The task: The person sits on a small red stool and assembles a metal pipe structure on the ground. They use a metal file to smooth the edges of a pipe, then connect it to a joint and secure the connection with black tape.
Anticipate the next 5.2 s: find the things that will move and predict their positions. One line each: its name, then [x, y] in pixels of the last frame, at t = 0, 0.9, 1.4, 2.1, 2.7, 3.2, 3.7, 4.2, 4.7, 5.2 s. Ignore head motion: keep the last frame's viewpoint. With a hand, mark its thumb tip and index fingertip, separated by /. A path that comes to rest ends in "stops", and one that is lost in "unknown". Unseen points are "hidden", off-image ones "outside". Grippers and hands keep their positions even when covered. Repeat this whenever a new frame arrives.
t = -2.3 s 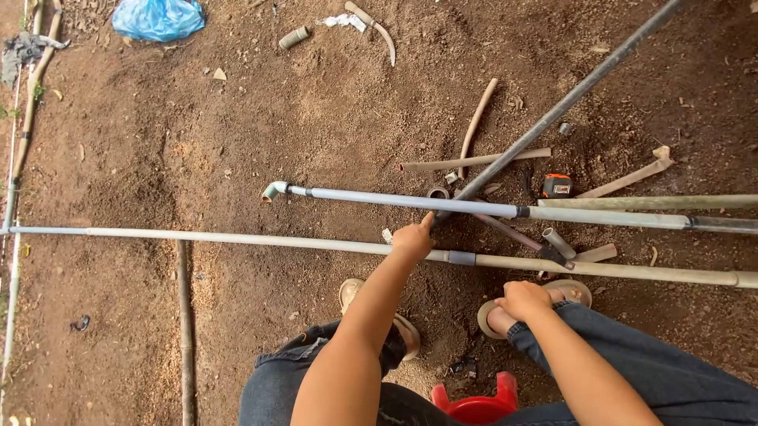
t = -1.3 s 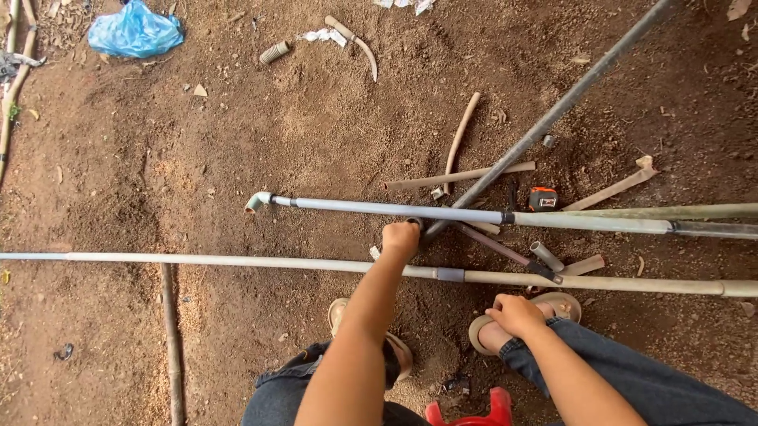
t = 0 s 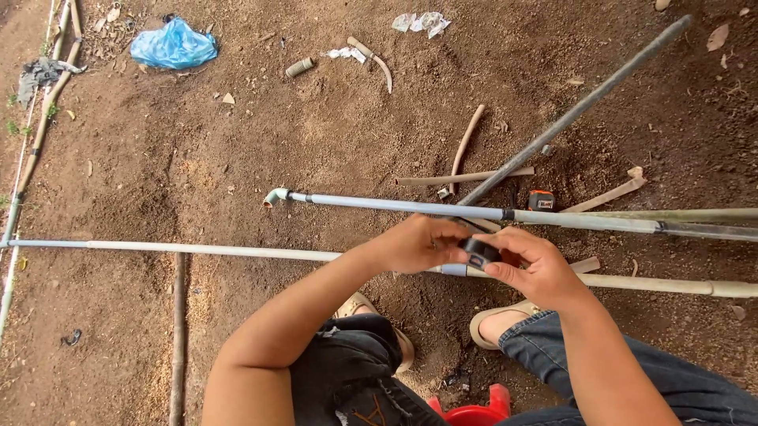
black tape roll: [480, 251] [487, 245] [480, 250] [471, 258] [466, 275] hidden hidden hidden hidden [477, 271]
long beige hose piece: [465, 178] [465, 178] [465, 178] [465, 178] [465, 178] [465, 178] [463, 182] [422, 140] [377, 232] [363, 218]
left hand: [469, 260]/[471, 246] [471, 253]/[468, 238] [462, 239]/[457, 237] [455, 251]/[454, 256] [451, 275]/[452, 259] [418, 236]/[415, 227] [398, 197]/[391, 180] [369, 147]/[370, 144] [387, 164]/[401, 173] [419, 214]/[420, 222]
right hand: [487, 264]/[479, 240] [466, 252]/[477, 252] [457, 258]/[472, 257] [458, 276]/[472, 268] [450, 289]/[468, 284] [453, 283]/[459, 292] [460, 305]/[478, 311] [470, 296]/[484, 301] [471, 299]/[486, 300] [469, 280]/[475, 287]

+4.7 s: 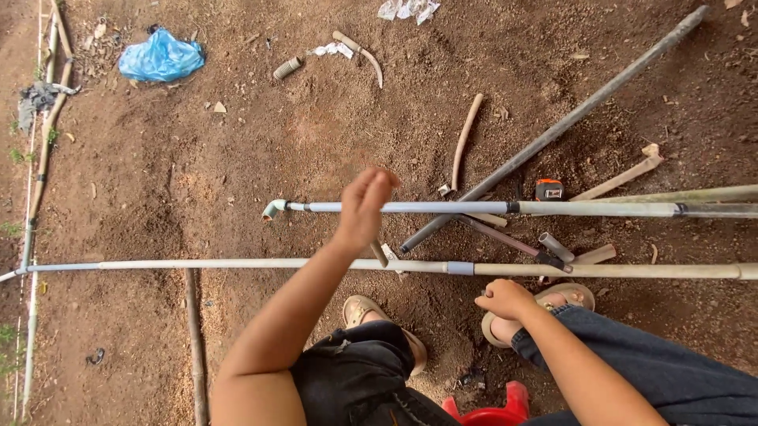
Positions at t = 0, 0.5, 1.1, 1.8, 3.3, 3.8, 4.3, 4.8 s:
black tape roll: hidden [486, 273] [467, 238] stops
long beige hose piece: [377, 246] [360, 235] [448, 277] [465, 252] [499, 231] [505, 233] [508, 230] [512, 228]
left hand: [380, 176]/[396, 183] [417, 228]/[420, 235] [425, 215]/[464, 235] [439, 227]/[448, 218] [414, 219]/[413, 212] [423, 219]/[416, 212] [430, 229]/[420, 223] [424, 218]/[416, 217]
right hand: [481, 302]/[497, 304] [478, 283]/[486, 289] [439, 281]/[434, 269] [462, 258]/[461, 251] [484, 236]/[494, 227] [483, 234]/[498, 226] [491, 229]/[509, 222] [496, 229]/[517, 221]

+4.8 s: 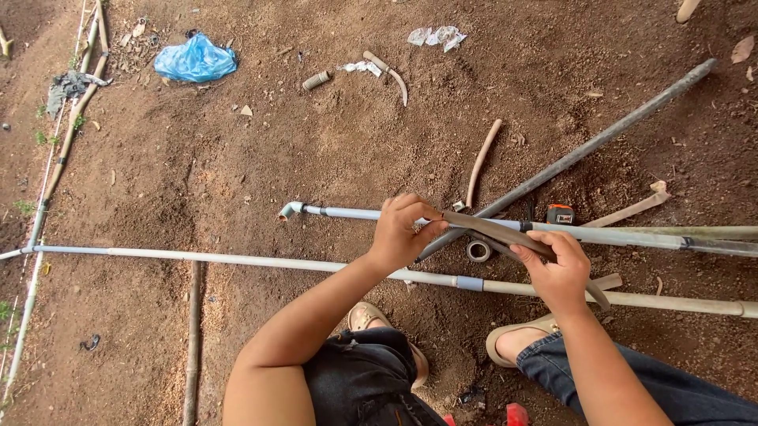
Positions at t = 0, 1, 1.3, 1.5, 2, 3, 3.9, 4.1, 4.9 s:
long beige hose piece: [526, 241] [520, 248] [519, 243] [516, 247] [471, 262] [489, 254] [482, 260] [472, 269] [475, 232]
left hand: [445, 224]/[438, 221] [432, 221]/[432, 224] [413, 194]/[414, 204] [415, 196]/[418, 214] [455, 231]/[445, 204] [435, 219]/[434, 217] [433, 222]/[428, 222] [431, 220]/[425, 222] [374, 196]/[375, 194]
right hand: [512, 241]/[532, 235] [507, 246]/[522, 246] [510, 245]/[530, 242] [502, 249]/[520, 243] [473, 270]/[470, 264] [488, 259]/[494, 252] [489, 271]/[491, 263] [482, 277]/[474, 272] [532, 250]/[539, 244]

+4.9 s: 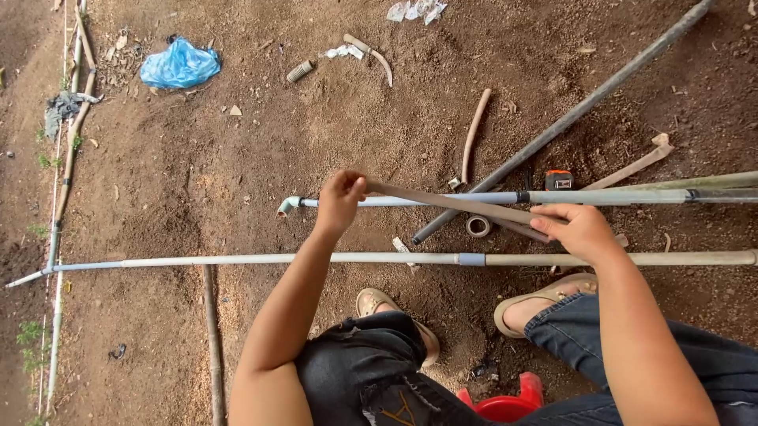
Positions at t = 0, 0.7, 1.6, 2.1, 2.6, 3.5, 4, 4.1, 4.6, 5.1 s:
long beige hose piece: [468, 207] [313, 265] [284, 275] [316, 285] [313, 284] [356, 311] [330, 312] [325, 313] [298, 314] [298, 314]
dark gray straight pipe: [565, 122] [565, 122] [565, 122] [565, 122] [565, 122] [565, 122] [565, 122] [565, 122] [558, 117] [566, 102]
light blue pipe with elbow joint: [522, 198] [522, 197] hidden hidden [606, 209] [559, 222] [518, 248] [519, 247] [523, 262] [521, 254]
left hand: [362, 181]/[364, 179] [371, 224]/[366, 233] [292, 257]/[289, 254] [331, 258]/[329, 247] [329, 235]/[321, 225] [385, 290]/[380, 278] [423, 265]/[421, 253] [418, 265]/[418, 250] [421, 278]/[418, 266] [417, 266]/[418, 261]
right hand: [527, 219]/[534, 212] [516, 206]/[524, 198] unknown

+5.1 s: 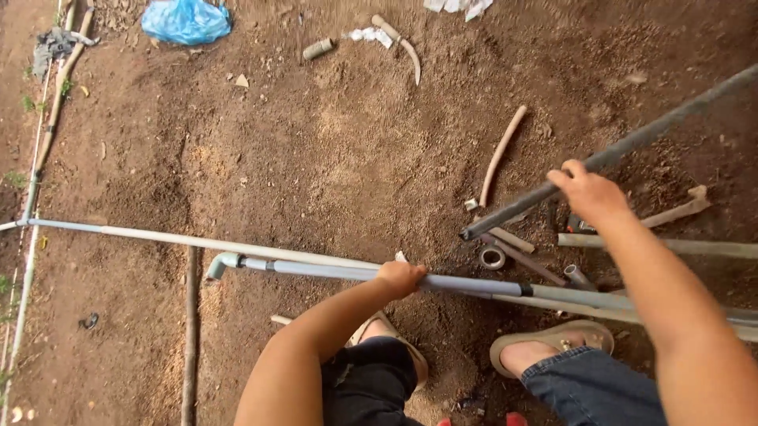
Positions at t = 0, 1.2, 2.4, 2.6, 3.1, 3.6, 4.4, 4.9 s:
dark gray straight pipe: [616, 151] [734, 243] outside [673, 364] outside outside outside outside
left hand: [415, 286]/[417, 279] [490, 295]/[497, 298] [425, 280]/[452, 291] [428, 279]/[444, 260] [454, 312]/[448, 292] [454, 341]/[448, 331] [421, 284]/[413, 284] [411, 294]/[385, 293]
right hand: [554, 171]/[557, 185] [641, 212]/[612, 192] [606, 326]/[619, 290] [625, 323]/[650, 268] [620, 322]/[649, 273] [607, 344]/[614, 286] [576, 343]/[566, 288] [567, 337]/[561, 272]

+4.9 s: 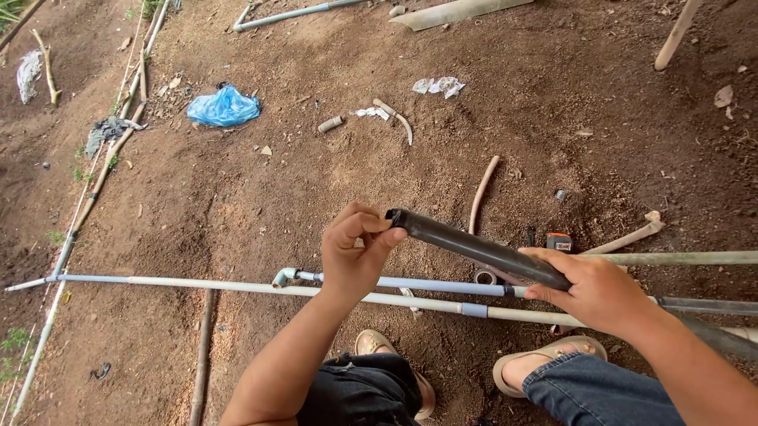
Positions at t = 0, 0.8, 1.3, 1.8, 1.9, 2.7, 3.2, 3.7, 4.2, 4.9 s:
dark gray straight pipe: [557, 278] [540, 246] [439, 252] [414, 248] [401, 240] [353, 242] [365, 256] [366, 261] [344, 260] [324, 278]
greenish pipe with T-shaped end: [669, 258] [669, 258] [669, 258] [669, 258] [669, 258] [669, 258] outside outside [725, 218] [637, 227]
left hand: [402, 236]/[384, 238] [304, 215]/[278, 204] [404, 255]/[401, 253] [361, 245]/[359, 242] [360, 239]/[359, 236] [391, 251]/[364, 248] [372, 267]/[350, 263] [375, 270]/[353, 267] [359, 269]/[332, 267] [387, 283]/[382, 265]
right hand: [533, 293]/[524, 248] [564, 235]/[562, 248] [596, 229]/[577, 221] [620, 265]/[614, 247] [628, 240]/[620, 241] [625, 292]/[635, 279] [566, 266]/[559, 262] [589, 265]/[568, 262] [568, 256]/[560, 232] [508, 259]/[500, 237]

